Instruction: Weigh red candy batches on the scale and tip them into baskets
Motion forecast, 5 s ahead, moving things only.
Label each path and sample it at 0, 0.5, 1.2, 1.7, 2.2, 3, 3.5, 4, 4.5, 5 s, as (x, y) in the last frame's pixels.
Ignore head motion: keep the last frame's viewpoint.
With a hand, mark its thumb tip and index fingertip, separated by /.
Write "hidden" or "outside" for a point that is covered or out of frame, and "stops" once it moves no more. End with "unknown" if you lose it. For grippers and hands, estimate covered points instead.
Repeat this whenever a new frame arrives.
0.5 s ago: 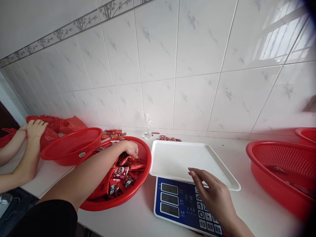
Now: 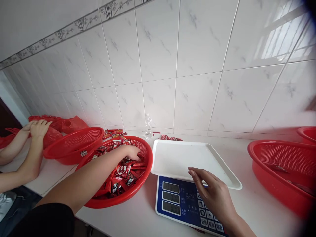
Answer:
small orange-red candy: hidden hidden (182, 153) (188, 150) stops
square red candy packet: hidden hidden (176, 164) (177, 165) (177, 165) (177, 165) (191, 167) stops
long red candy packet: hidden hidden hidden (140, 156) (155, 144) (189, 153) (177, 157) stops
left hand: (141, 162)/(141, 157) (141, 151)/(139, 150) (163, 150)/(164, 148) (140, 161)/(135, 157) (159, 135)/(156, 135) (196, 161)/(194, 149) (145, 153)/(146, 151) (139, 154)/(141, 147) (133, 159)/(133, 157) (139, 146)/(134, 147)
right hand: (192, 173)/(188, 172) (193, 173)/(189, 171) (195, 171)/(190, 170) (193, 173)/(188, 171) (193, 173)/(188, 171) (202, 167)/(194, 166) (193, 170)/(190, 163) stops

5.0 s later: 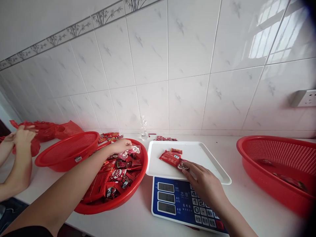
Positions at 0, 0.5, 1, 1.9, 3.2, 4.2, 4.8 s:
long red candy packet: (170, 158) (170, 158) (170, 158) (170, 158) (183, 156) (177, 156) (183, 151)
red candy packet with white logo: (134, 150) (170, 165) (172, 167) (172, 167) (172, 167) (172, 167) hidden
red and white candy packet: (123, 155) (152, 161) (164, 153) hidden hidden hidden hidden
left hand: (134, 148)/(129, 150) (164, 154)/(162, 154) (172, 145)/(170, 144) (139, 160)/(137, 159) (186, 157)/(185, 149) (182, 151)/(172, 141) (186, 153)/(181, 154)
right hand: (185, 169)/(182, 163) (186, 168)/(182, 162) (187, 167)/(182, 162) (185, 168)/(182, 163) (192, 165)/(187, 164) (207, 159)/(201, 157) (216, 157)/(209, 155)

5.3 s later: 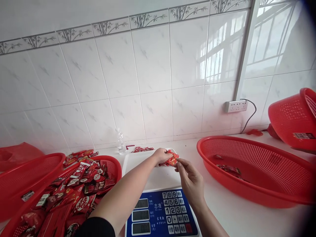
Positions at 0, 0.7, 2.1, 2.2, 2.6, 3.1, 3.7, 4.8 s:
long red candy packet: (170, 161) (168, 172) hidden hidden hidden hidden hidden hidden
left hand: (173, 157)/(172, 159) (168, 172)/(171, 170) (45, 168)/(45, 166) (58, 166)/(59, 164) (111, 191)/(113, 182) (107, 179)/(106, 177) (109, 185)/(112, 171) (110, 188)/(110, 180)
right hand: (179, 163)/(175, 160) (176, 168)/(171, 166) unknown

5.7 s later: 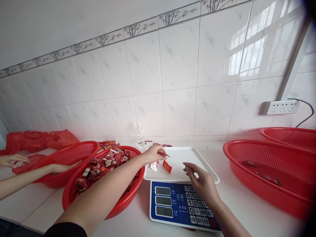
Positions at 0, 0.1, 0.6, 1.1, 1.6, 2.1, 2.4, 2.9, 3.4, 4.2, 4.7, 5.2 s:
small orange-red candy: (167, 167) (173, 167) (173, 167) (173, 167) (173, 167) (173, 167) (181, 165) (182, 166) (180, 166) stops
red candy packet with gold edge: (154, 166) (174, 172) stops
square red candy packet: (162, 153) (168, 158) (173, 157) stops
red candy packet with white logo: hidden hidden hidden hidden (131, 158) (145, 158) (153, 158) (169, 158) stops
left hand: (166, 159)/(166, 153) (171, 167)/(168, 152) (149, 152)/(150, 146) (134, 174)/(134, 166) (134, 151)/(137, 149) (180, 173)/(173, 154) (185, 171)/(183, 159) (138, 156)/(138, 155) (141, 172)/(133, 173) (135, 166)/(128, 166) (133, 149)/(127, 150) (130, 171)/(127, 170)
right hand: (187, 168)/(183, 165) (186, 168)/(182, 165) (175, 181)/(170, 168) (173, 178)/(169, 167) (176, 175)/(171, 166) (180, 171)/(176, 163) (181, 170)/(178, 162) (181, 170)/(178, 164) stops

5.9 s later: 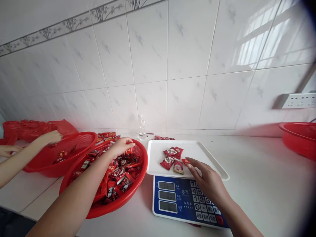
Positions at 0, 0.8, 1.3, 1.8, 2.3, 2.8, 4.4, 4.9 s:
square red candy packet: (178, 152) (178, 152) (178, 152) (178, 152) (186, 151) hidden hidden hidden
red candy packet with white logo: (170, 152) (170, 152) (170, 152) (170, 152) (174, 152) (177, 151) hidden hidden
small orange-red candy: (129, 151) (149, 152) (163, 153) stops
left hand: (136, 144)/(133, 145) (190, 167)/(183, 152) (171, 152)/(167, 145) (160, 187)/(165, 163) (154, 171)/(161, 160) (150, 152)/(152, 148) (150, 153)/(154, 151) (150, 154)/(154, 152)
right hand: (188, 165)/(184, 160) (196, 160)/(191, 155) (192, 164)/(187, 158) (181, 165)/(179, 159) (166, 161)/(164, 158) (175, 150)/(177, 146) (262, 147)/(273, 151) (163, 154)/(166, 145)

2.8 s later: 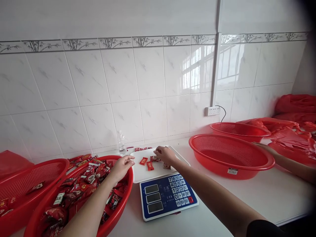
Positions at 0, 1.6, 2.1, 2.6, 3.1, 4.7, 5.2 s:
left hand: (135, 162)/(136, 159) (135, 163)/(138, 161) (135, 164)/(138, 162) (135, 163)/(138, 162) (134, 163)/(137, 162) (127, 180)/(123, 177) (126, 180)/(122, 175)
right hand: (154, 156)/(155, 153) (202, 142)/(208, 143) (146, 163)/(147, 154) (145, 162)/(145, 158) (186, 141)/(188, 139) unknown

